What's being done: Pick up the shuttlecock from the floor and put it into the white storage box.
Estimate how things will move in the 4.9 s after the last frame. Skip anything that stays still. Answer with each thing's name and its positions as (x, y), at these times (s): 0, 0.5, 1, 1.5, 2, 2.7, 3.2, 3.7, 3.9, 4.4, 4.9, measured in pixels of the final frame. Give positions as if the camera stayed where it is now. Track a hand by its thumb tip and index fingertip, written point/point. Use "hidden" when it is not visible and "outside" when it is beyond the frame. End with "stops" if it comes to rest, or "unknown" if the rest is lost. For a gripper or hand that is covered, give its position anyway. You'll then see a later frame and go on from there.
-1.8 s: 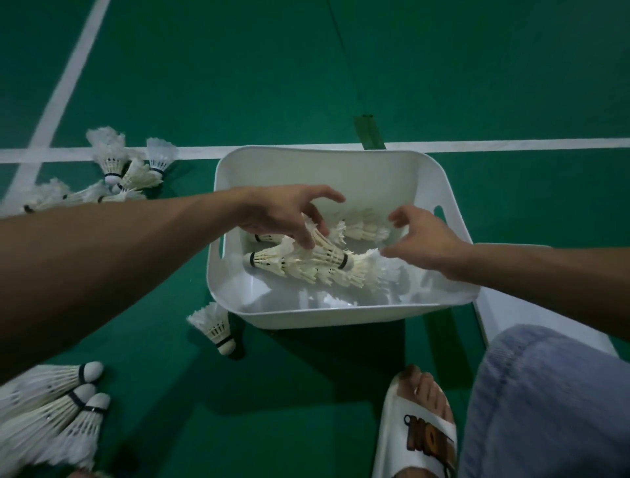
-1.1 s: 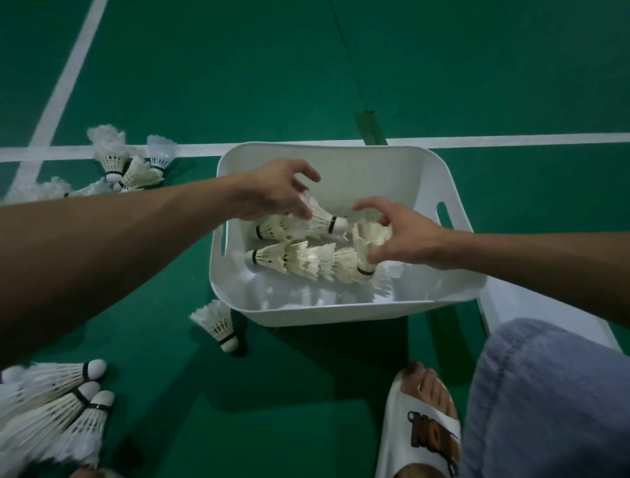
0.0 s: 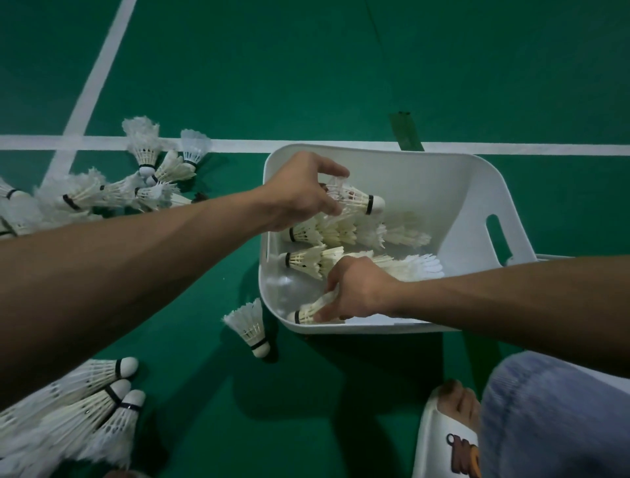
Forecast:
white feather shuttlecock: (354, 200) (356, 197) (349, 224) (368, 259) (364, 290) (328, 306) (331, 307) (331, 307) (331, 307) (331, 307) hidden
long stack of nested shuttlecocks: (356, 262) (356, 262) (356, 262) (356, 262) (356, 262) (356, 262) (356, 262) (364, 273) (361, 265) (363, 265) (364, 275)
left hand: (343, 215)/(349, 174) (345, 212)/(353, 167) (339, 224)/(361, 177) (368, 247)/(389, 213) (346, 234)/(351, 219) (347, 237)/(351, 226) (323, 242)/(345, 248) (321, 275)/(369, 259) (324, 266)/(366, 249) (343, 272)/(362, 242) (304, 234)/(298, 193)
right hand: (312, 314)/(327, 294) (314, 318)/(320, 291) (380, 238)/(393, 236) (365, 249)/(362, 208) (369, 286)/(362, 269) (340, 305)/(337, 285) (371, 278)/(378, 266) (405, 283)/(409, 254) (406, 260)/(412, 245) (414, 260)/(419, 241) (322, 250)/(324, 215)

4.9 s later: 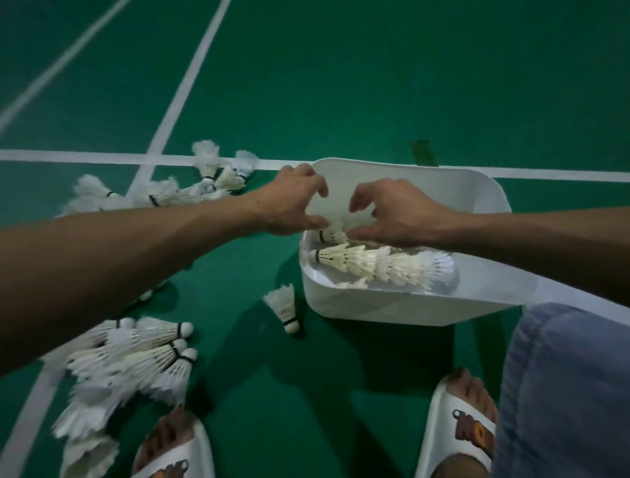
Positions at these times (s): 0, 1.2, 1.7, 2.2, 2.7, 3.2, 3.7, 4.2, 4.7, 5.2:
white feather shuttlecock: (282, 307) (282, 307) (253, 297) (246, 295) (232, 273) (229, 234) (279, 197) (389, 231) (373, 292) (367, 297)
white feather shuttlecock: hidden hidden hidden hidden (177, 293) (188, 246) (230, 206) (328, 199) (356, 244) (349, 249)
white feather shuttlecock: hidden hidden hidden hidden hidden (162, 235) (201, 184) (317, 158) (364, 196) (355, 201)
left hand: (330, 222)/(326, 193) (181, 363)/(196, 309) (173, 329)/(184, 292) (174, 345)/(193, 315) (190, 287)/(187, 266) (196, 241)/(187, 220) (239, 208)/(232, 161) (350, 194)/(355, 143) (375, 226)/(389, 180) (366, 227)/(377, 182)
right hand: (344, 232)/(346, 208) (247, 311)/(240, 286) (236, 291)/(228, 270) (245, 289)/(229, 272) (232, 268)/(220, 251) (233, 226)/(220, 203) (291, 184)/(272, 166) (400, 238)/(393, 218) (404, 287)/(395, 273) (378, 278)/(384, 279)

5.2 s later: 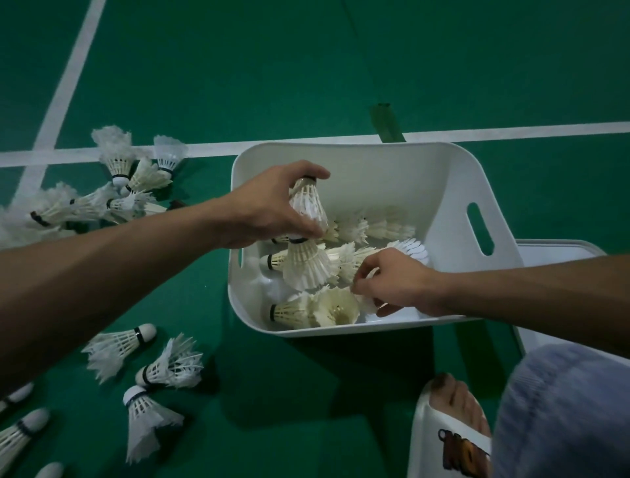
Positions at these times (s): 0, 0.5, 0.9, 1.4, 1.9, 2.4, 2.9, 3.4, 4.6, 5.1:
white feather shuttlecock: (338, 306) (361, 280) (369, 237) (351, 250) (370, 270) (350, 303) (338, 299) (327, 308) (340, 308) hidden
white feather shuttlecock: (306, 263) (306, 283) (319, 293) (309, 273) (310, 252) (314, 248) (313, 249) (317, 248) (389, 295) (349, 308)
white feather shuttlecock: (308, 200) (316, 216) (340, 231) (331, 216) (318, 189) (315, 183) (313, 184) (316, 186) (313, 184) (325, 185)
left hand: (325, 234)/(334, 172) (326, 252)/(351, 198) (340, 268)/(378, 216) (333, 253)/(368, 203) (335, 230)/(349, 165) (333, 222)/(342, 156) (332, 220)/(338, 155) (338, 217)/(337, 156) (348, 204)/(327, 158) (359, 206)/(340, 156)
right hand: (347, 287)/(355, 287) (370, 274)/(375, 258) (363, 239)/(371, 228) (360, 227)/(364, 230) (382, 274)/(373, 256) (368, 308)/(359, 286) (357, 304)/(358, 277) (344, 325)/(343, 301) (405, 294)/(396, 273) (370, 312)/(367, 289)

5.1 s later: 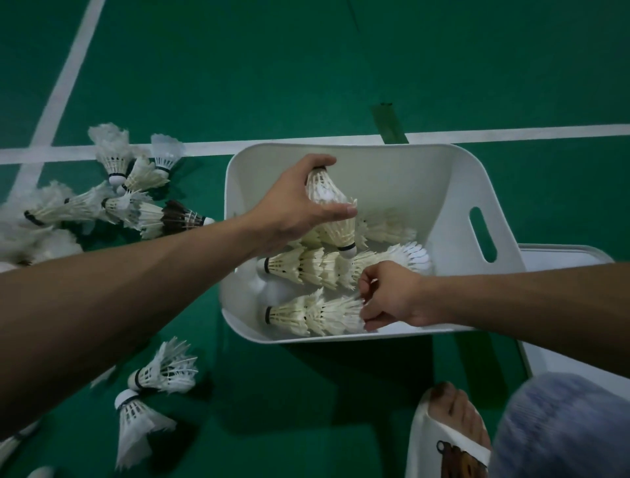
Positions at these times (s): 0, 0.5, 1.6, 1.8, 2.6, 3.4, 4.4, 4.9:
cream feather shuttlecock: (342, 234) (338, 238) (408, 287) (395, 305) (364, 313) (372, 313) hidden hidden
white feather shuttlecock: (323, 187) (319, 194) (329, 229) (330, 225) (345, 234) (419, 283) (389, 311) hidden
left hand: (357, 210)/(339, 157) (356, 205)/(342, 170) (323, 222)/(349, 196) (333, 220)/(342, 186) (337, 229)/(327, 210) (369, 312)/(389, 267) (350, 306)/(353, 288) (328, 279)/(325, 252)
right hand: (368, 318)/(365, 294) (364, 319)/(367, 292) (414, 272)/(402, 258) (408, 294)/(398, 278) (378, 309)/(379, 288) (426, 295)/(412, 261) (403, 321)/(384, 303) (341, 275)/(342, 249)

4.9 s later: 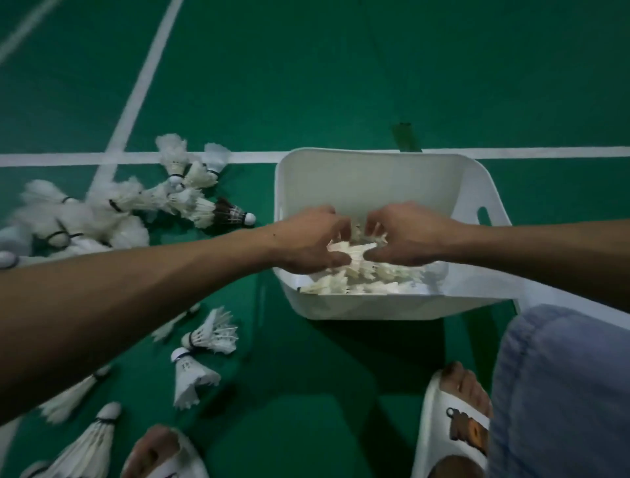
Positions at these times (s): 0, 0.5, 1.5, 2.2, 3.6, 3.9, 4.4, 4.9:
frayed white shuttlecock: (213, 333) (213, 333) (214, 295) (295, 168) (437, 287) (431, 289) (435, 274) (435, 289)
wide-skirted white shuttlecock: (191, 376) (191, 376) (198, 372) (229, 227) (358, 264) stops
white feather shuttlecock: (173, 323) (173, 323) (173, 323) (215, 127) (380, 221) (377, 220) stops
left hand: (353, 254)/(350, 235) (159, 306)/(156, 277) (201, 393)/(191, 304) (213, 219)/(220, 107) (366, 252)/(391, 210) stops
right hand: (363, 253)/(364, 235) (163, 294)/(161, 267) (211, 296)/(201, 279) (303, 170)/(300, 140) (441, 279)/(431, 270) (439, 281)/(434, 280) (454, 260)/(451, 264) (456, 278)/(446, 278)

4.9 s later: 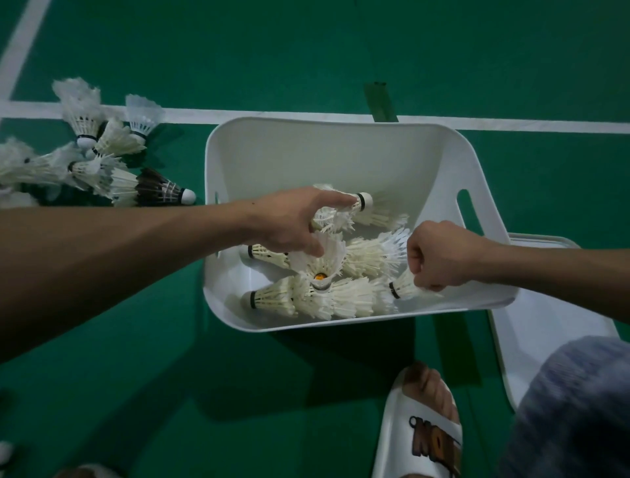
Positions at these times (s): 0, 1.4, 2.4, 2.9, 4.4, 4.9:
wide-skirted white shuttlecock: (319, 259) (402, 252) (410, 248) (414, 240) (416, 264) (413, 291)
white feather shuttlecock: (342, 209) (368, 198) (352, 280) (343, 293) (335, 289) (321, 290)
left hand: (327, 248)/(357, 192) (392, 221)/(381, 184) (369, 271)/(388, 257) (376, 286)/(423, 282) (367, 281)/(403, 275) (347, 284)/(391, 282)
right hand: (432, 274)/(421, 275) (396, 264)/(398, 240) (418, 243)/(413, 220) (420, 235)/(414, 213) (421, 256)/(412, 239) (392, 280)/(404, 258)

